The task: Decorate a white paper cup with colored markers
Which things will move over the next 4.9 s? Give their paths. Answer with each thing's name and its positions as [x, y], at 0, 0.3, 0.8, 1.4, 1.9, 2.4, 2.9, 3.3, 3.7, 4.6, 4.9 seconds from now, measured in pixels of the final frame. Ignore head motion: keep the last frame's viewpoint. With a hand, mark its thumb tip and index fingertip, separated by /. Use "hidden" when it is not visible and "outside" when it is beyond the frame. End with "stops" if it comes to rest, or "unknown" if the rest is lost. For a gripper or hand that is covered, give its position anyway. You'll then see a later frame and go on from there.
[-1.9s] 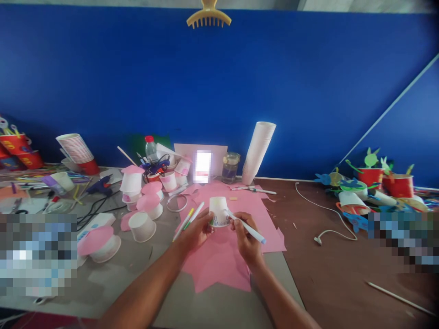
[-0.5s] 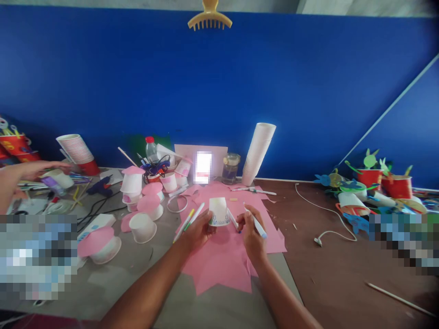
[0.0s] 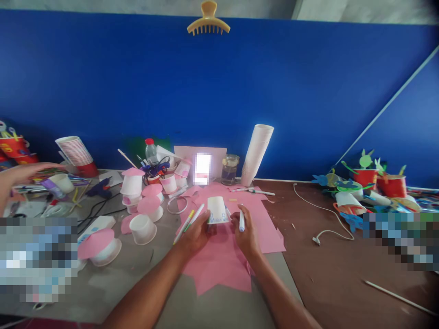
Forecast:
white paper cup: [217, 210] [217, 210] [222, 221] [212, 206] [216, 213] [217, 215] [223, 210] stops
white marker with lavender-blue ends: [241, 221] [234, 221] [235, 206] [239, 215] [235, 218] [231, 224] [235, 218] [232, 217] [242, 216] [238, 226] [233, 224]
lavender-blue marker cap: hidden hidden hidden hidden hidden hidden hidden hidden [201, 216] [204, 212] [210, 216]
left hand: [210, 210]/[215, 215] [210, 210]/[214, 214] [213, 217]/[218, 226] [205, 204]/[208, 211] [215, 214]/[214, 217] [218, 216]/[219, 216] [219, 219]/[216, 209] [214, 219]/[213, 209] [207, 218]/[204, 206] [210, 214]/[210, 206] [210, 219]/[216, 211]
right hand: [235, 218]/[237, 206] [232, 223]/[231, 207] [229, 224]/[225, 205] [237, 220]/[237, 205] [234, 221]/[233, 206] [223, 226]/[227, 208] [226, 220]/[232, 207] [223, 222]/[229, 208] [236, 216]/[242, 203] [232, 225]/[226, 217] [233, 221]/[225, 220]

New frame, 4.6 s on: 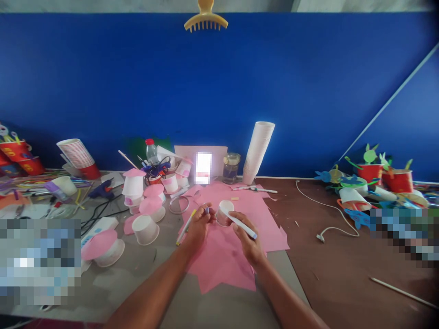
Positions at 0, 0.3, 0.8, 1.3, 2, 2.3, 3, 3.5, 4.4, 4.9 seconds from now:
white marker with lavender-blue ends: [241, 225] [236, 223] [234, 224] [234, 223] [222, 233] [221, 236] [222, 235] [218, 234] [209, 248] [209, 248]
white marker with green ends: [188, 228] [188, 228] [188, 228] [188, 228] [188, 228] [188, 228] [188, 228] [203, 210] [223, 234] [240, 220]
lavender-blue marker cap: [206, 211] [212, 215] [213, 216] [215, 217] [204, 235] [203, 236] [209, 222] [215, 219] [210, 219] [206, 220]
green marker cap: [187, 230] [187, 230] [187, 230] [187, 230] [187, 230] [187, 230] [187, 230] [196, 236] [217, 248] [226, 241]
left hand: [213, 213]/[212, 205] [213, 219]/[219, 211] [215, 221]/[225, 214] [217, 216]/[220, 215] [202, 204]/[213, 207] [203, 205]/[215, 208] [189, 197]/[192, 200] [207, 217]/[203, 216] [227, 225]/[232, 228] [232, 229]/[235, 238]
right hand: [234, 224]/[229, 216] [235, 220]/[228, 219] [231, 221]/[225, 223] [232, 219]/[227, 221] [221, 231]/[216, 233] [220, 233]/[210, 237] [215, 237]/[208, 231] [220, 238]/[209, 223] [230, 220]/[223, 219] [232, 225]/[230, 228]

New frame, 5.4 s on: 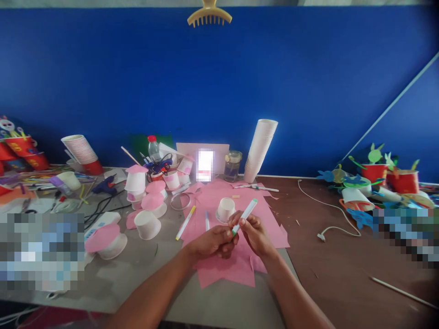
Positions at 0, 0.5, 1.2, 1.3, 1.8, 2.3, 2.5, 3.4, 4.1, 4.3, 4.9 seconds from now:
white marker with green ends: [245, 215] [292, 201] [249, 212] [245, 212] [240, 213] [247, 213] [259, 213] [243, 223] stops
green marker cap: [235, 229] [243, 259] hidden hidden hidden hidden hidden hidden hidden hidden hidden
left hand: [235, 233]/[234, 244] [239, 255]/[244, 271] [215, 216]/[216, 205] [218, 219]/[218, 204] [224, 222]/[225, 205] [230, 224]/[224, 206] [225, 219]/[220, 206] stops
right hand: [240, 219]/[234, 227] [287, 200]/[278, 204] [236, 213]/[240, 203] [234, 213]/[236, 203] [229, 218]/[234, 206] [232, 213]/[238, 202] [256, 210]/[247, 201] [234, 218]/[232, 216] stops

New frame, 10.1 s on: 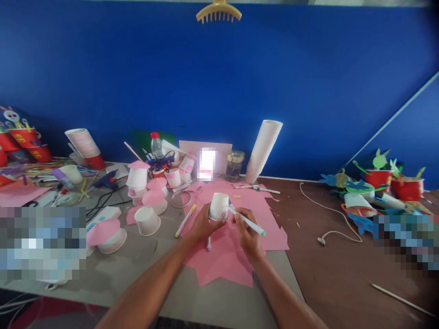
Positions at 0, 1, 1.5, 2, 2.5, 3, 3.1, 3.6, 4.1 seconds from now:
white marker with green ends: [248, 222] [247, 222] [246, 223] [247, 224] [242, 229] [239, 229] stops
right hand: [238, 214]/[235, 213] [237, 214]/[234, 212] [235, 215]/[233, 214] [237, 215]/[234, 213] [233, 221]/[225, 217] [230, 222]/[227, 218] stops

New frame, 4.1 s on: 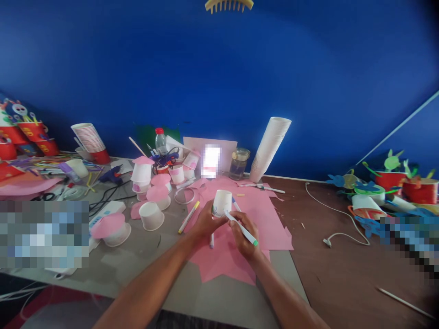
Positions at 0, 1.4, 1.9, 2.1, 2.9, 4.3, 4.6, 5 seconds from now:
right hand: [233, 221]/[231, 215] [234, 220]/[230, 216] [236, 219]/[233, 216] [235, 219]/[232, 216] [236, 219]/[233, 216] [240, 214]/[237, 213] stops

